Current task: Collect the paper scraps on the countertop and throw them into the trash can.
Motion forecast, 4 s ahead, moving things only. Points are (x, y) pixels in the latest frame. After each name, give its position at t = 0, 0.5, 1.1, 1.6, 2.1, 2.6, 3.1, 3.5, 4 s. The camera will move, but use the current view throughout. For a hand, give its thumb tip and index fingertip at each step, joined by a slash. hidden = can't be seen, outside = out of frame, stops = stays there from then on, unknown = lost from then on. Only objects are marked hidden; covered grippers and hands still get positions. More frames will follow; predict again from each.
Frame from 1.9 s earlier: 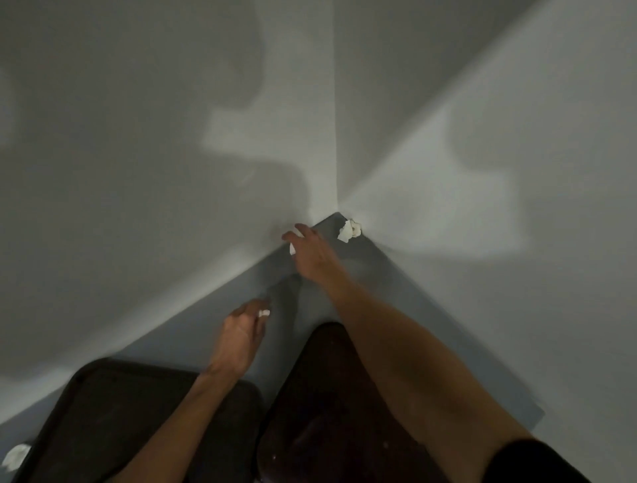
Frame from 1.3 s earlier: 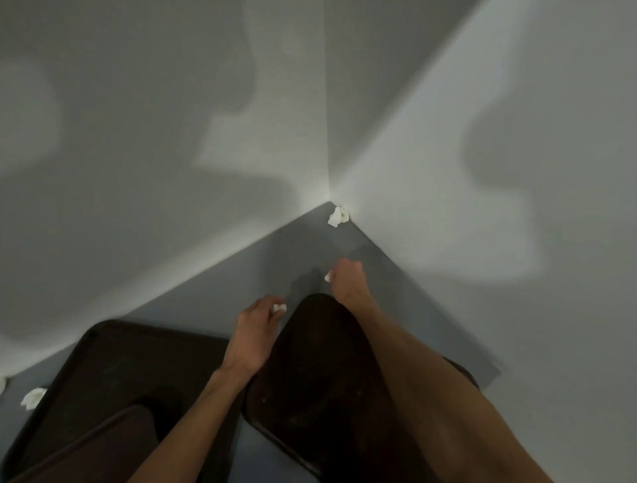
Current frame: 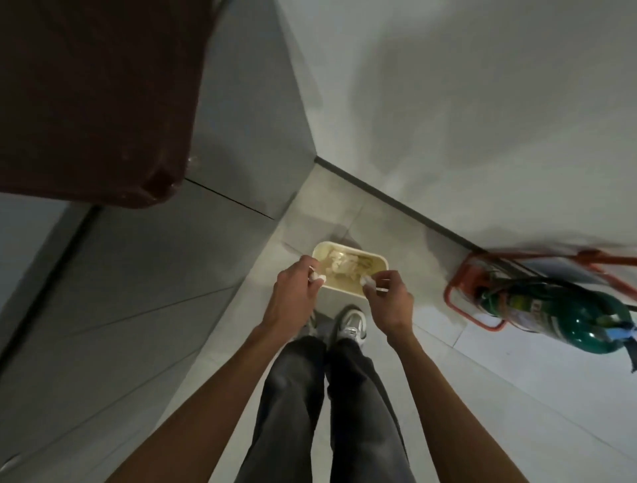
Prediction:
crumpled white paper scrap: (317, 277) (332, 268) hidden hidden hidden hidden hidden hidden hidden
crumpled white paper scrap: (367, 282) (354, 266) hidden hidden hidden hidden hidden hidden hidden
left hand: (321, 280)/(320, 273) (328, 270)/(329, 264) (321, 274)/(316, 250) (148, 270)/(135, 211) outside outside outside outside outside
right hand: (364, 282)/(372, 281) (354, 269)/(359, 265) (364, 268)/(366, 247) (334, 254)/(344, 189) (9, 59)/outside outside outside outside outside

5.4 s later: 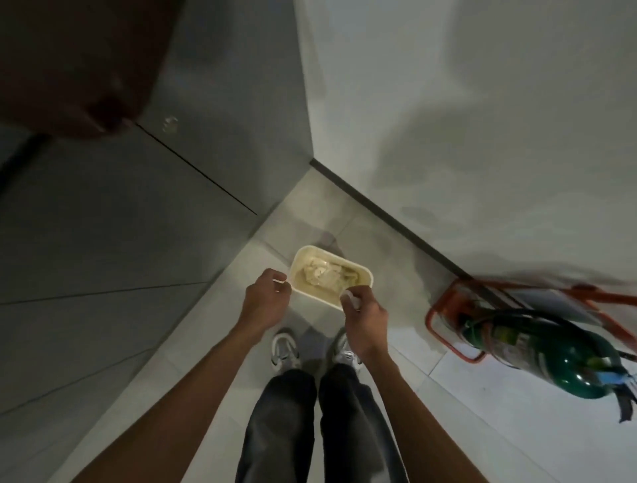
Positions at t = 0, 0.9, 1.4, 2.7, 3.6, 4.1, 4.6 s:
left hand: (287, 284)/(287, 279) (292, 281)/(290, 262) (207, 424)/(194, 375) unknown
right hand: (345, 295)/(346, 293) (336, 292)/(345, 281) (278, 398)/(291, 360) unknown

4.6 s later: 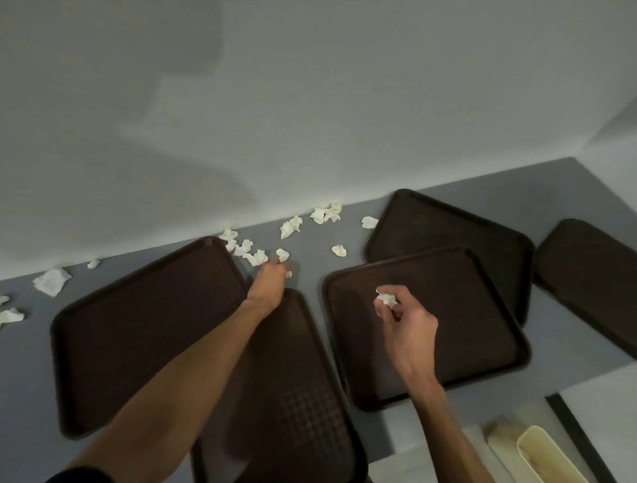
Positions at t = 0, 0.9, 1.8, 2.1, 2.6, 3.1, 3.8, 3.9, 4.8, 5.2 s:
crumpled white paper scrap: (386, 300) outside outside outside hidden hidden hidden hidden hidden hidden
crumpled white paper scrap: (289, 274) (562, 399) outside (578, 475) hidden hidden hidden hidden hidden hidden
left hand: (273, 280)/(288, 271) (582, 416)/(570, 408) outside (583, 480)/(581, 477) (575, 469)/(570, 447) outside/(631, 443) (508, 465)/(489, 422) (469, 457)/(446, 418) (346, 284)/(342, 272) (338, 265)/(334, 254)
right hand: (380, 306)/(379, 293) outside outside outside outside outside outside/(599, 439) (568, 468)/(549, 422) (376, 228)/(377, 213) (371, 223)/(366, 220)

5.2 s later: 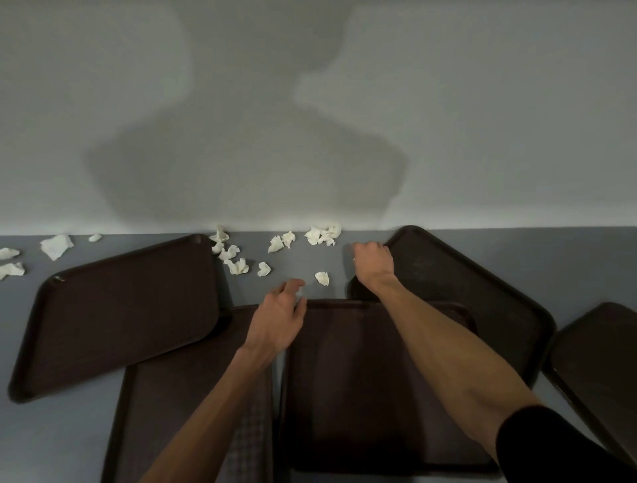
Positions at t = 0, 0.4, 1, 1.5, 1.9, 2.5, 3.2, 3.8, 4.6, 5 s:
crumpled white paper scrap: (360, 258) (356, 257) (431, 334) outside outside outside hidden hidden hidden hidden
crumpled white paper scrap: (321, 278) (327, 279) (326, 293) (391, 404) outside outside hidden hidden hidden hidden
left hand: (303, 297)/(303, 284) (322, 279)/(331, 268) (326, 297)/(332, 293) (399, 426)/(410, 413) outside outside outside outside outside (221, 463)/(226, 445)
right hand: (362, 256)/(359, 252) (358, 256)/(354, 253) (412, 331)/(422, 316) outside outside outside outside outside outside (337, 464)/(330, 452)

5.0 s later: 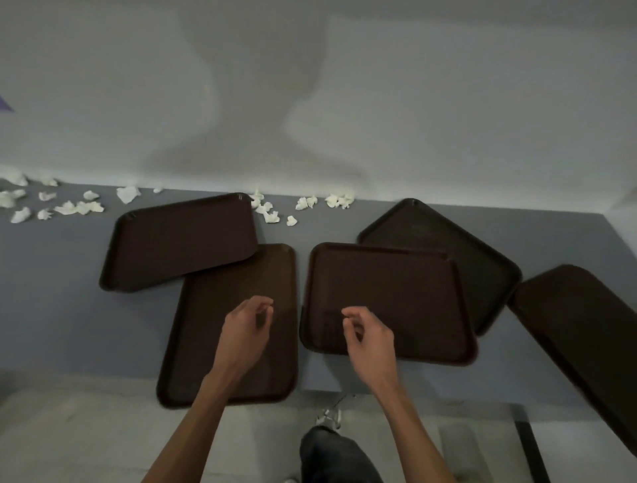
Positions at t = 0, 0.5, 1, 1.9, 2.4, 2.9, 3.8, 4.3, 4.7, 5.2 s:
crumpled white paper scrap: (292, 220) (292, 220) (295, 224) (364, 268) (505, 396) outside hidden hidden hidden hidden
crumpled white paper scrap: (272, 217) (272, 217) (272, 217) (286, 227) (414, 295) outside hidden hidden hidden hidden
left hand: (270, 311)/(273, 303) (269, 260)/(271, 252) (256, 226)/(259, 221) (274, 226)/(285, 223) (414, 298)/(431, 297) outside outside outside outside/(536, 478) (367, 441)/(368, 410)
right hand: (349, 322)/(344, 314) (296, 234)/(298, 220) (302, 230)/(297, 230) (358, 265)/(359, 261) (508, 395)/(510, 393) outside outside outside outside outside/(494, 468)

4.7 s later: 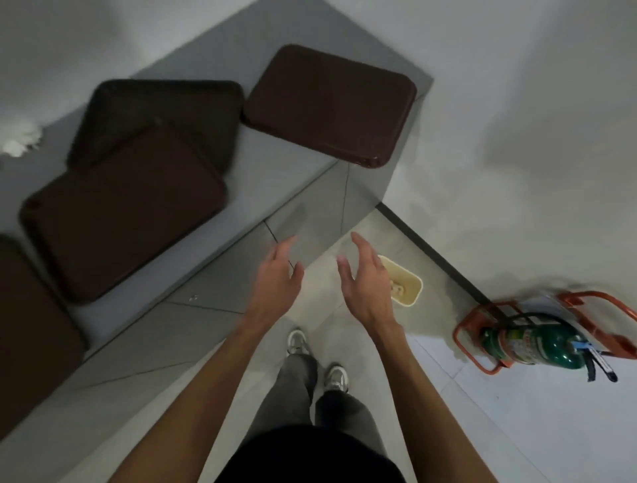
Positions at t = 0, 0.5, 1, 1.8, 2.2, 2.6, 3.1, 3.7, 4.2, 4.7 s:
crumpled white paper scrap: outside outside outside outside outside outside outside outside outside (51, 270)
left hand: (299, 267)/(294, 240) (89, 339)/(76, 315) outside outside outside outside outside outside outside outside
right hand: (342, 256)/(356, 235) (188, 300)/(204, 264) outside/(11, 330) outside outside outside outside outside outside (13, 282)/(14, 275)

